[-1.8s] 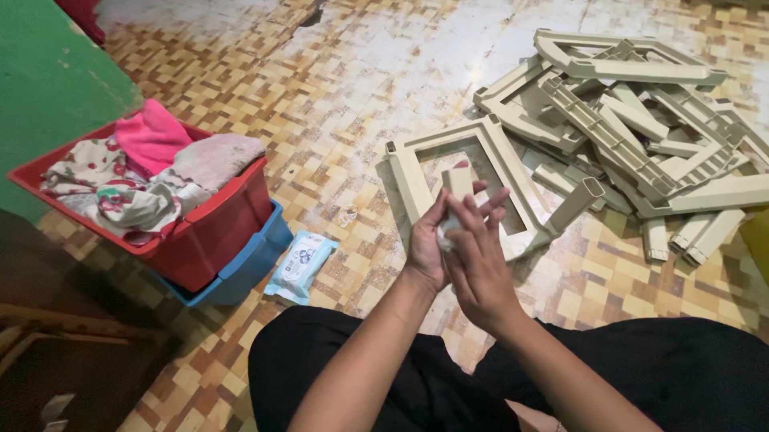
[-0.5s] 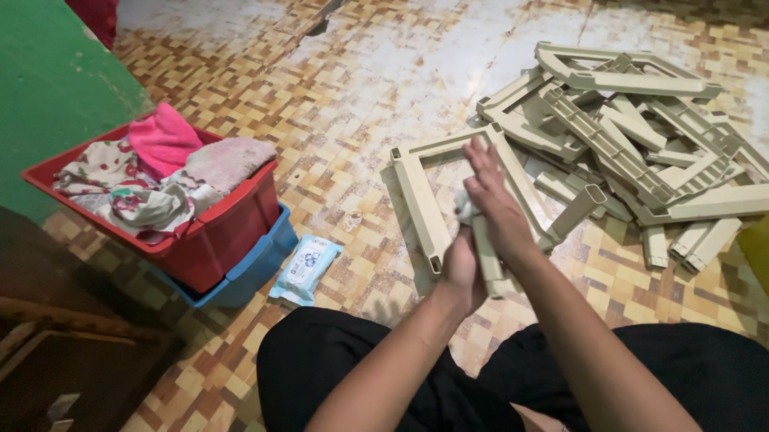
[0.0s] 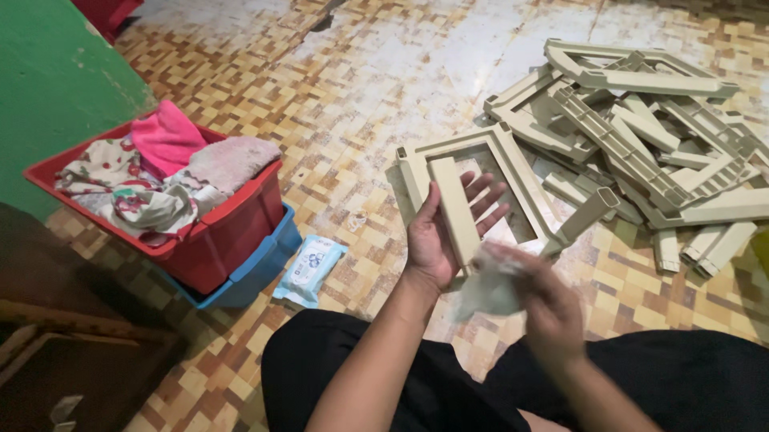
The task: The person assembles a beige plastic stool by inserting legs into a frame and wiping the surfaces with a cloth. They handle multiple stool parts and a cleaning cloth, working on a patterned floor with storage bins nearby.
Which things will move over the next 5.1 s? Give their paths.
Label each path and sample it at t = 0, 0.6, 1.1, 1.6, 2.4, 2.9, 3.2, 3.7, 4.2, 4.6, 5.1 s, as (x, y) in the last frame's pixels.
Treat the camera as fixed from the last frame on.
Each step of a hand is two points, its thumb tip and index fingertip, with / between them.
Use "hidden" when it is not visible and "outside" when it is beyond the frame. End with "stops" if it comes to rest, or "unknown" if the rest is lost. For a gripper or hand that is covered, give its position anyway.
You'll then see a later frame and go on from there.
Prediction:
beige rectangular stool frame: (473, 196) (473, 196) (473, 196) (473, 196) (475, 197) (476, 196) (474, 204) (473, 196) (468, 184) (469, 185) (459, 189)
beige plastic stool leg: (455, 214) (475, 206) (429, 202) (428, 220) (438, 234) (442, 240) (437, 247) (444, 241) (508, 164) (471, 217) (453, 243)
white cleaning wipe: (490, 288) (460, 140) (456, 248) (474, 228) (477, 270) (473, 269) (478, 263) (459, 251) (465, 168) (492, 228) hidden
left hand: (427, 180)/(472, 173) (455, 193)/(491, 181) (420, 188)/(419, 169) (441, 224)/(430, 226) (446, 235)/(425, 224) (453, 244)/(430, 233) (433, 295)/(419, 267) (447, 271)/(428, 234) (465, 257)/(448, 222) (445, 265)/(442, 229) (432, 243)/(443, 240)
right hand: (513, 275)/(496, 246) (474, 151)/(472, 134) (447, 255)/(446, 226) (467, 236)/(468, 226) (473, 277)/(470, 257) (474, 278)/(467, 262) (467, 269)/(470, 243) (447, 253)/(445, 231) (461, 189)/(465, 161) (458, 217)/(477, 219) (437, 241)/(465, 249)

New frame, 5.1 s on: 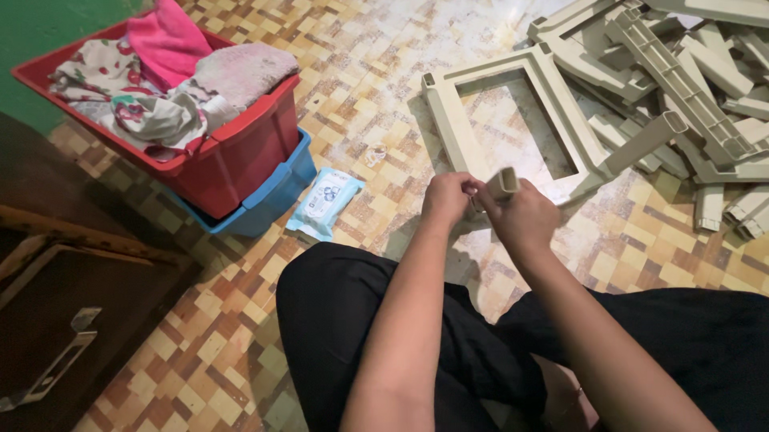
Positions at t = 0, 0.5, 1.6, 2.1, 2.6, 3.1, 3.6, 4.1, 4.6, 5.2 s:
beige rectangular stool frame: (509, 130) (509, 125) (510, 123) (501, 117) (501, 115) (505, 124) (504, 118) (475, 123) (470, 128) (491, 130)
beige plastic stool leg: (643, 144) (643, 144) (643, 144) (595, 162) (589, 171) (603, 175) (594, 170) (448, 203) (424, 195) (371, 131)
beige plastic stool leg: (495, 191) (485, 180) (439, 163) (439, 163) (439, 163) (439, 163) (439, 163) (357, 95) (369, 79) (450, 24)
white cleaning wipe: hidden hidden (643, 145) (566, 195) (634, 140) (590, 169) (554, 192) (524, 212) (582, 208) (637, 204)
left hand: (466, 190)/(479, 187) (453, 173)/(460, 170) (562, 205)/(567, 159) (553, 213)/(555, 165) (544, 213)/(556, 163) (555, 219)/(554, 167) (536, 193)/(554, 160) (462, 108)/(452, 97) (466, 184)/(468, 165) (534, 195)/(519, 176)
right hand: (477, 187)/(506, 198) (470, 183)/(498, 189) (666, 132)/(663, 114) (593, 165)/(568, 164) (668, 93)/(634, 118) (564, 187)/(583, 172) (605, 147)/(616, 158) (505, 184)/(496, 188) (547, 200)/(528, 149) (634, 166)/(656, 148)

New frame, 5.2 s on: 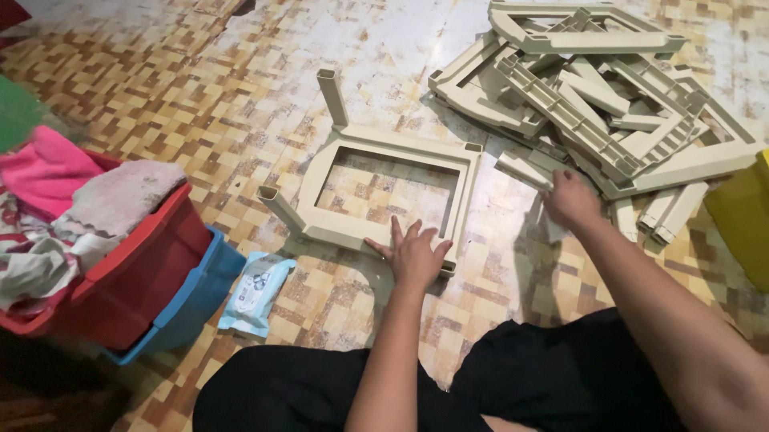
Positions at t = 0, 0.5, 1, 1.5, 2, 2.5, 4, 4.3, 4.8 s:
beige plastic stool leg: (282, 211) (282, 211) (282, 211) (282, 211) (282, 211) (282, 211) (282, 211) (282, 211) (280, 194)
beige plastic stool leg: (526, 173) (482, 214) (469, 241) (471, 243) (454, 245) (404, 247) (453, 267) (452, 268) (437, 257)
white cleaning wipe: (553, 226) (522, 271) (470, 286) (482, 280) (459, 321) (446, 333) (480, 278) (480, 274) (475, 274)
left hand: (448, 246)/(433, 228) (473, 214)/(470, 215) (452, 226)/(483, 220) (449, 217)/(484, 213) (431, 214)/(479, 209) (378, 213)/(412, 205) (456, 256)/(453, 229) (447, 258)/(450, 234) (389, 242)/(361, 233)
right hand: (540, 191)/(555, 171) (501, 251)/(508, 231) (483, 284)/(467, 263) (500, 277)/(482, 249) (469, 290)/(482, 238) (448, 300)/(438, 263) (463, 276)/(468, 262) (467, 276)/(469, 264) (466, 295)/(447, 263)

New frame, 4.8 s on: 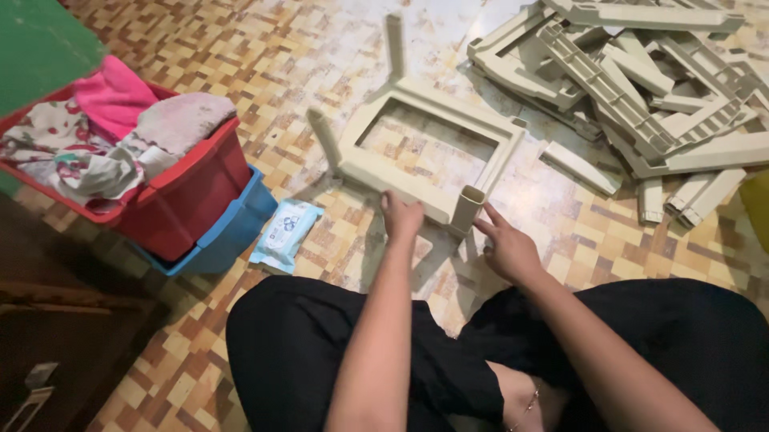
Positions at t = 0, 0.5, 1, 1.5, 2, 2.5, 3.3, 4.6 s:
beige rectangular stool frame: (427, 152) (454, 157) (436, 181) (448, 181) (444, 171) stops
beige plastic stool leg: (324, 138) (379, 76) stops
beige plastic stool leg: (395, 48) (508, 52) (511, 76) stops
beige plastic stool leg: (466, 211) (398, 212) (364, 216) stops
beige plastic stool leg: (580, 168) (580, 168) (580, 168) (589, 159) (546, 155) (466, 155) (468, 153) (581, 202)
white cleaning wipe: (501, 230) (497, 229) (556, 228) (601, 196) (563, 225) (531, 172) (515, 225) (577, 198)
left hand: (419, 199)/(393, 189) (358, 148)/(358, 140) (473, 191)/(466, 160) (496, 247)/(482, 204) (513, 212)/(508, 208) (470, 191)/(457, 197) (467, 195)/(457, 201) (543, 242)/(530, 237)
right hand: (489, 250)/(474, 220) (491, 232)/(483, 208) (543, 196)/(544, 189) (591, 200)/(611, 180) (544, 194)/(542, 202) (525, 161)/(538, 151) (516, 200)/(517, 193) (610, 187)/(572, 181)

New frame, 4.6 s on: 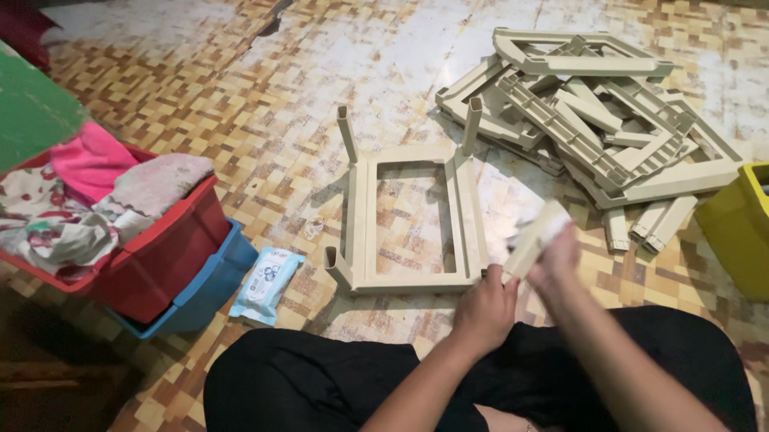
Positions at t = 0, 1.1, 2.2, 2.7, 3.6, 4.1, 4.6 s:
beige plastic stool leg: (532, 242) (421, 249) (425, 240) (478, 243) (492, 250) stops
white cleaning wipe: (543, 230) (521, 237) (472, 289) (518, 279) stops
left hand: (513, 278)/(501, 273) (405, 217)/(427, 230) (407, 217)/(431, 220) (488, 243)/(483, 208) (473, 284)/(460, 269) (481, 281)/(477, 241) (477, 276)/(479, 239)
right hand: (571, 219)/(536, 215) (558, 201)/(538, 198) (469, 248)/(459, 265) (499, 268)/(500, 233) (497, 274)/(500, 259) (527, 262)/(515, 230) (503, 266)/(492, 242)

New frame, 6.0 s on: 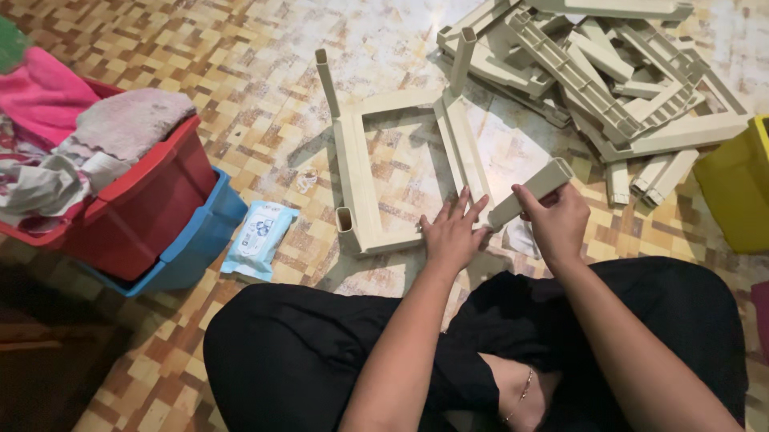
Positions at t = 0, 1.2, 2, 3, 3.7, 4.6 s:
beige plastic stool leg: (529, 193) (503, 198) (499, 197) (499, 197) hidden hidden
white cleaning wipe: (520, 236) (520, 236) (520, 236) (520, 236) (678, 103) (687, 188)
beige ribbed stool frame: (607, 70) (607, 70) (622, 80) (656, 15) (611, 171) (613, 145)
left hand: (485, 231)/(484, 196) (478, 222)/(478, 187) (604, 226)/(599, 216) (607, 119)/(581, 100) (551, 133)/(546, 127) (516, 132)/(523, 130)
right hand: (515, 188)/(533, 194) (502, 225)/(501, 204) (585, 152)/(612, 137) (593, 202)/(587, 192) (660, 115)/(666, 97) (655, 217)/(647, 204)

